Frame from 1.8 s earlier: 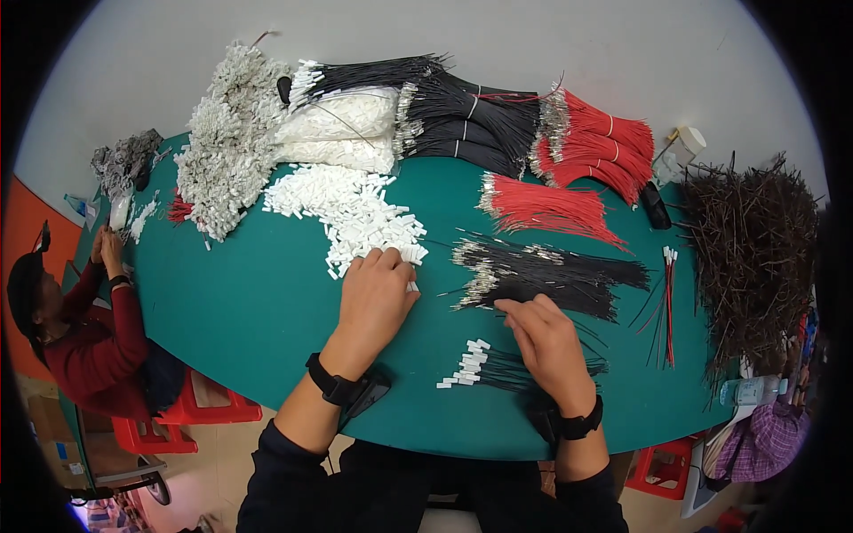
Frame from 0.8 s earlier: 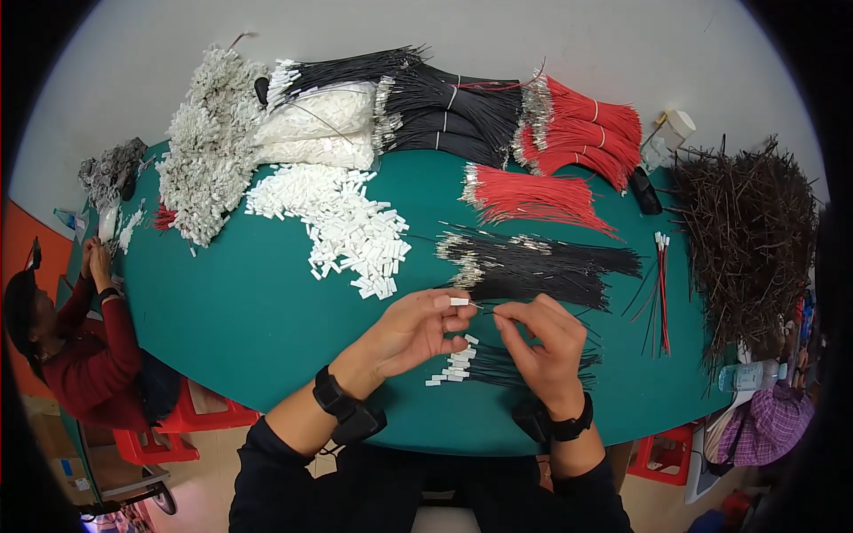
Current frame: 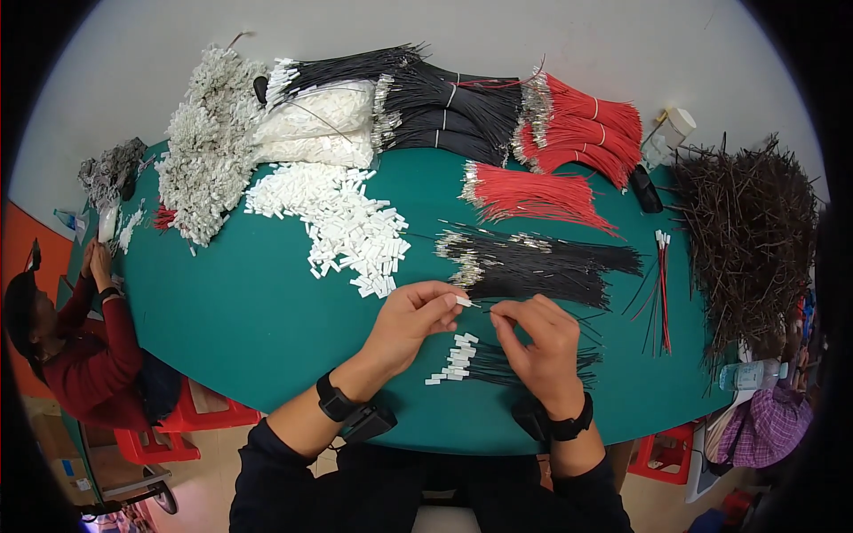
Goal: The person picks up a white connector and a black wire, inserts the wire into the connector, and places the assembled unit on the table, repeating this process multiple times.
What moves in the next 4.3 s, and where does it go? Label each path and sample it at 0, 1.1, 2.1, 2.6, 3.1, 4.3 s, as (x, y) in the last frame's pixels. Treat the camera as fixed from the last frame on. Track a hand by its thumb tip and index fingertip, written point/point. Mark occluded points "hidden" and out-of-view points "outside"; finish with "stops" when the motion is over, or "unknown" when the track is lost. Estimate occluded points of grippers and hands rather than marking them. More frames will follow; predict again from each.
black wire: (493, 310) (494, 313) (496, 314) (494, 314) (515, 326) hidden
left hand: (451, 297)/(464, 298) (454, 300)/(463, 298) (452, 299)/(460, 296) (464, 312)/(468, 307) (466, 312)/(471, 308) (423, 307)/(420, 290)

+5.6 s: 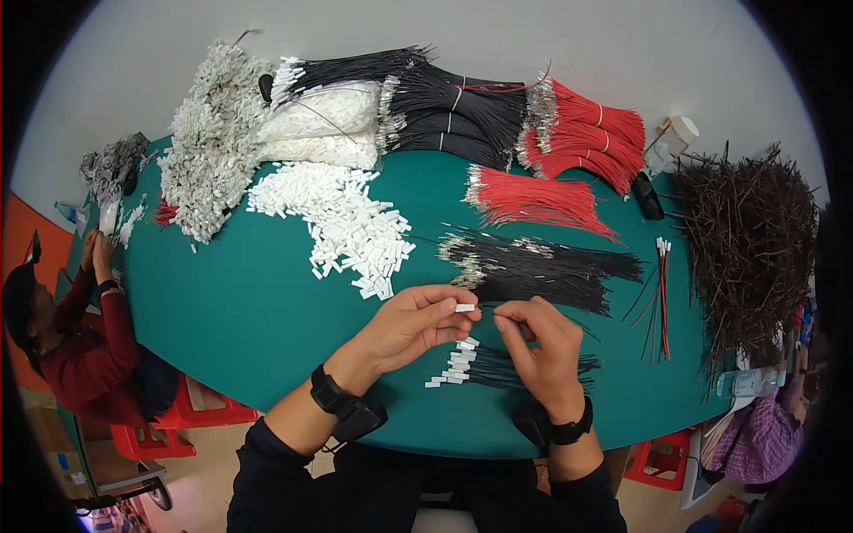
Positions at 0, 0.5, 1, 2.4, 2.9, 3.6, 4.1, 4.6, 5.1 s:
black wire: (498, 309) (496, 311) (537, 312) (492, 312) (498, 319) (500, 314) (499, 318) stops
left hand: (448, 297)/(472, 299) (456, 302)/(473, 301) (465, 315)/(475, 313) (470, 315)/(478, 311) (461, 313)/(468, 302) (457, 311)/(466, 301) (457, 309)/(466, 300) (453, 298)/(465, 299) (456, 302)/(467, 308)
right hand: (499, 321)/(504, 313) (497, 322)/(501, 314) (638, 331)/(635, 324) (498, 318)/(498, 311) (497, 321)/(497, 312) (500, 320)/(503, 311) (500, 321)/(501, 314) stops

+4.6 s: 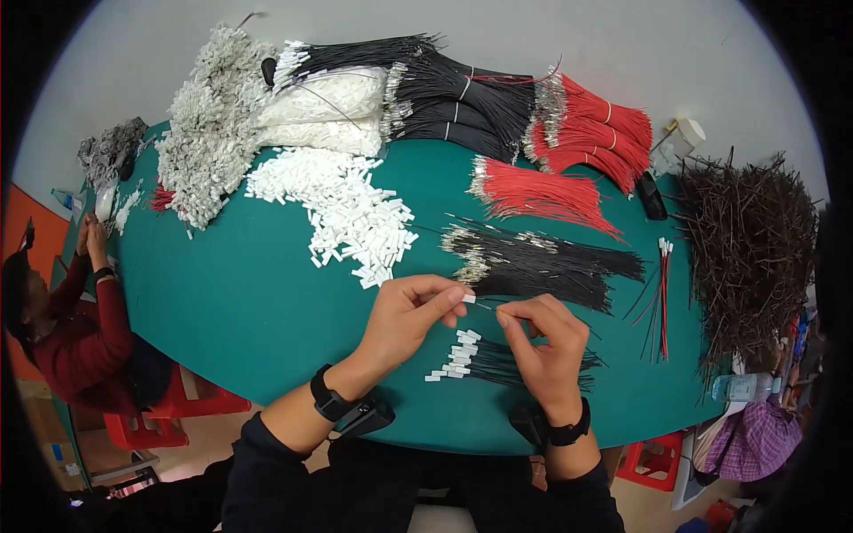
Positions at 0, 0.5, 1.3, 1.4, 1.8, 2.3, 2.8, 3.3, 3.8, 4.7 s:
white connector: (468, 298) (471, 304) (477, 309) (477, 309) (477, 311) (479, 312) (479, 313) (481, 314) (481, 319) hidden
black wire: (504, 312) (502, 315) (514, 319) (513, 319) (516, 323) (516, 324) (517, 324) (518, 324) (515, 328) hidden
left hand: (457, 291)/(469, 292) (460, 294)/(471, 301) (466, 308)/(473, 310) (466, 308)/(473, 310) (468, 309)/(475, 311) (471, 309)/(475, 313) (470, 310)/(475, 314) (471, 312)/(477, 314) (475, 321)/(479, 322) (407, 255)/(408, 242)

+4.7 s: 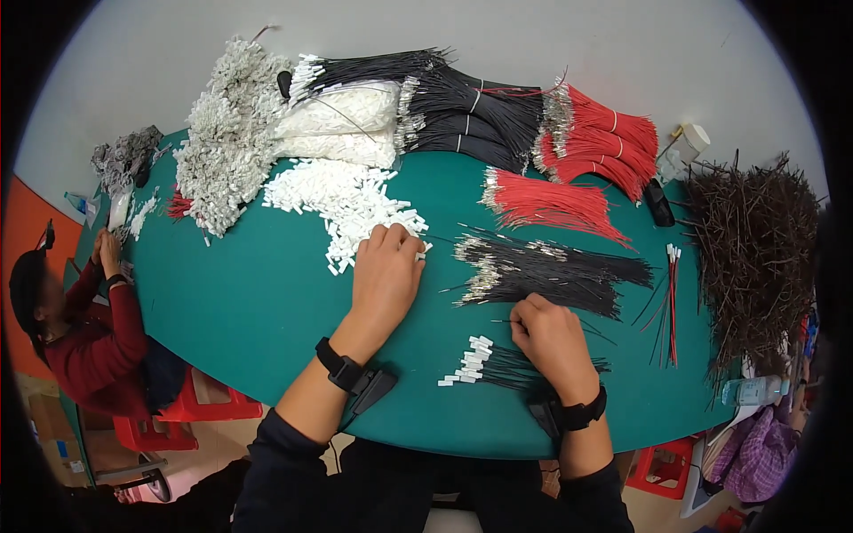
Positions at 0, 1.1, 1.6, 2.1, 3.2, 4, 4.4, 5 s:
white connector: hidden (477, 306) (477, 307) (481, 319) (481, 317) (488, 317) (492, 320) (479, 343)
black wire: (513, 321) (514, 310) (514, 313) (510, 316) (508, 321) (523, 327) (524, 329) (522, 350)
left hand: (420, 264)/(421, 252) (473, 296)/(487, 295) (473, 297)/(484, 303) (477, 306)/(483, 310) (475, 306)/(482, 308) (482, 317)/(490, 310) (486, 321)/(496, 314) (481, 344)/(488, 331)

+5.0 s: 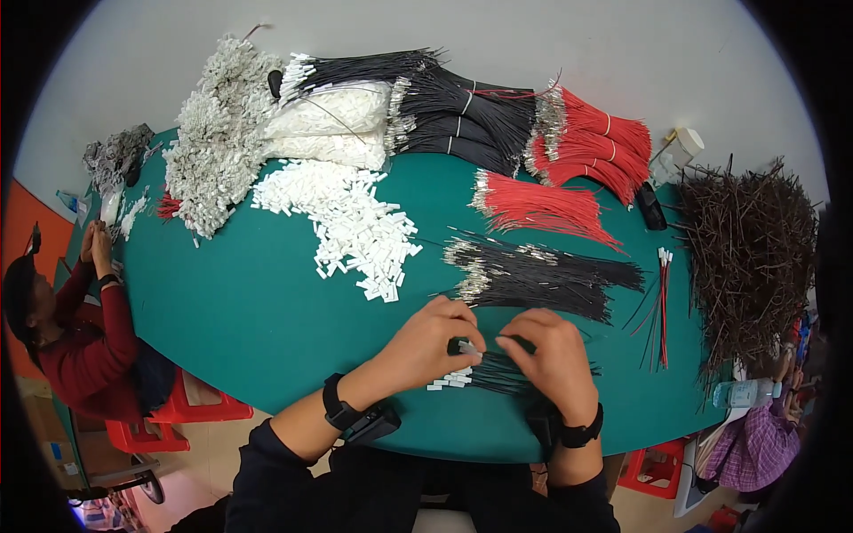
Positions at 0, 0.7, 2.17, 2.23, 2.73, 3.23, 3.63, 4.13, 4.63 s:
white connector: hidden (416, 258) (468, 305) (467, 307) (469, 308) (469, 307) (473, 314) (472, 314) (479, 322)
black wire: hidden (508, 310) (508, 312) (506, 313) (502, 318) (501, 318) (499, 321) (501, 322) (512, 332)
left hand: (471, 348)/(478, 336) (415, 262)/(420, 248) (465, 306)/(479, 292) (465, 307)/(480, 293) (463, 310)/(474, 299) (464, 310)/(471, 300) (467, 316)/(474, 304) (466, 318)/(473, 307) (472, 326)/(478, 317)
right hand: (506, 338)/(508, 327) (514, 313)/(516, 309) (508, 315)/(510, 313) (507, 317)/(508, 313) (502, 323)/(505, 317) (503, 322)/(505, 317) (504, 322)/(503, 318) (501, 324)/(502, 319) (496, 327)/(498, 322)

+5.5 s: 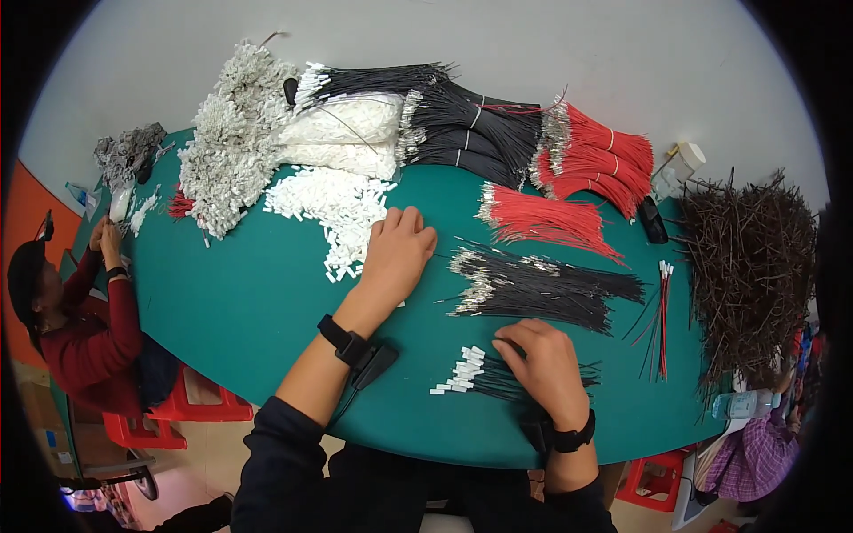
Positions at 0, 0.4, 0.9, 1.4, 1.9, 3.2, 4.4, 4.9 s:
black wire: hidden (510, 317) (503, 319) (493, 322) (495, 322) (499, 331) stops
pile of loose white connectors: (339, 211) (339, 211) (339, 211) (355, 221) (368, 225) stops
left hand: (425, 251)/(424, 242) (429, 276)/(429, 267) (383, 280)/(359, 251) (409, 304)/(384, 252) (414, 312)/(409, 302) (458, 313)/(460, 307) (462, 317)/(467, 311) (467, 330)/(469, 322)
right hand: (499, 344)/(504, 336) (511, 329)/(515, 317) (509, 329)/(508, 320) (501, 332)/(499, 324) (500, 330)/(500, 321) (498, 333)/(499, 327) stops

